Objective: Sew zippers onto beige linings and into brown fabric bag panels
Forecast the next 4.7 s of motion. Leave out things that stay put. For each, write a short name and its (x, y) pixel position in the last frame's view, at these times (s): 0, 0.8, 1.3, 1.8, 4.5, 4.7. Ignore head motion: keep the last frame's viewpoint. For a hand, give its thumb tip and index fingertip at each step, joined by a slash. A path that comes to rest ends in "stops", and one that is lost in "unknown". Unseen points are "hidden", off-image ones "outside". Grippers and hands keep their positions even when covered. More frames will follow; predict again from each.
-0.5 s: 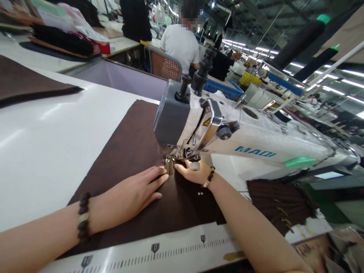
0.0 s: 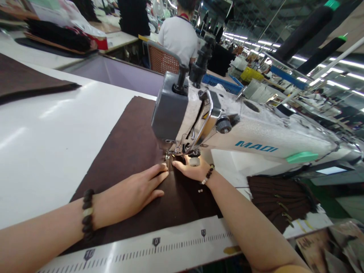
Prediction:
brown fabric bag panel with zipper and beige lining: (148, 159) (147, 158) (146, 157) (146, 156) (167, 174) (179, 180)
left hand: (166, 191)/(172, 175) (167, 192)/(173, 173) (169, 195)/(174, 175) (170, 193)/(172, 173) (152, 157)/(160, 157) (154, 172)/(159, 169)
right hand: (173, 162)/(175, 160) (173, 161)/(172, 160) (174, 160)/(172, 161) (174, 158)/(171, 154) (182, 168)/(184, 160) (190, 209)/(186, 186)

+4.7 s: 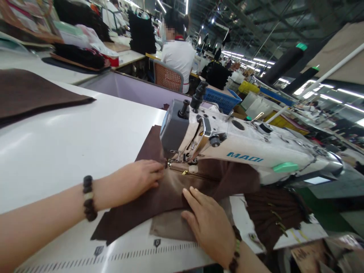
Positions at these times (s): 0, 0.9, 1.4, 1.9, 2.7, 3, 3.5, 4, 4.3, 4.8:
brown fabric bag panel with zipper and beige lining: (179, 186) (199, 187) (200, 185) (201, 184) (201, 179) (200, 181) (203, 170) (192, 188) (183, 179) (172, 174)

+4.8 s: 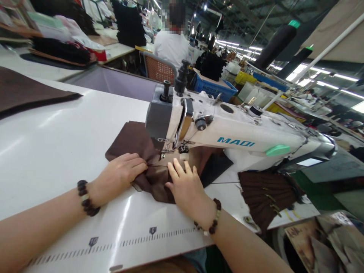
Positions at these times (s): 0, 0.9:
brown fabric bag panel with zipper and beige lining: (165, 165) (168, 177)
left hand: (141, 167)/(145, 173) (160, 186)/(161, 171)

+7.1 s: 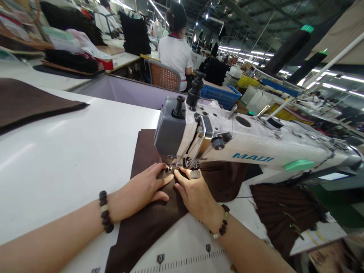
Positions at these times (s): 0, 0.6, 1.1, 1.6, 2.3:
brown fabric bag panel with zipper and beige lining: (172, 188) (172, 188) (173, 187) (172, 186) (181, 218)
left hand: (169, 196)/(172, 178) (170, 195)/(178, 178) (172, 191)/(175, 175) (172, 189)/(174, 174) (163, 178)/(165, 180)
right hand: (178, 183)/(173, 171) (177, 183)/(172, 171) (176, 179)/(172, 169) (176, 178)/(172, 169) (188, 197)/(181, 194)

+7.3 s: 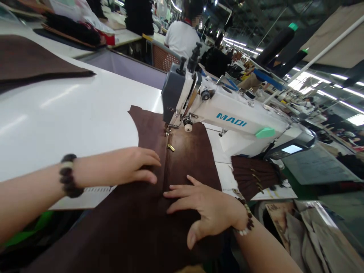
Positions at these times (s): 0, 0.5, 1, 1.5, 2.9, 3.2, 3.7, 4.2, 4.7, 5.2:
brown fabric bag panel with zipper and beige lining: (168, 193) (168, 179) (169, 171) (169, 170) (168, 160) (168, 165) (168, 161) (168, 155) (168, 147) (168, 143)
left hand: (157, 176)/(161, 167) (157, 191)/(165, 173) (158, 194)/(166, 166) (161, 190)/(166, 165) (163, 166)/(162, 153) (162, 183)/(165, 167) (162, 181)/(166, 171) (162, 160)/(167, 156) (164, 151)/(168, 146) (164, 153)/(166, 143)
right hand: (179, 250)/(164, 217) (167, 162)/(168, 146) (170, 159)/(169, 147) (171, 155)/(169, 144) (172, 145)/(173, 137) (171, 167)/(168, 153) (171, 163)/(168, 150) (170, 150)/(169, 139) (171, 142)/(169, 140) (172, 147)/(167, 137)

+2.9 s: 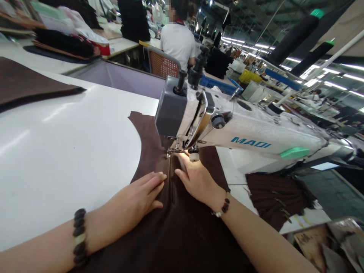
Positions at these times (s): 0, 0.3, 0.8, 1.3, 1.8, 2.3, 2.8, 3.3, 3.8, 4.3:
brown fabric bag panel with zipper and beige lining: (172, 193) (172, 200) (171, 194) (172, 186) (171, 173) (170, 168) (171, 167) (170, 166) stops
left hand: (166, 203)/(165, 183) (166, 232)/(169, 203) (165, 230)/(171, 208) (163, 201)/(171, 187) (166, 183)/(171, 172) (166, 183)/(169, 168) (167, 181)/(169, 167) (166, 182)/(168, 167) (165, 173)/(167, 165) (166, 172)/(168, 165)
right hand: (176, 171)/(176, 159) (176, 203)/(172, 182) (176, 197)/(171, 178) (174, 178)/(172, 162) (175, 166)/(172, 162) (176, 173)/(170, 160) (179, 174)/(171, 168) (178, 174)/(170, 164) (177, 168)/(170, 158) (179, 164)/(178, 159)

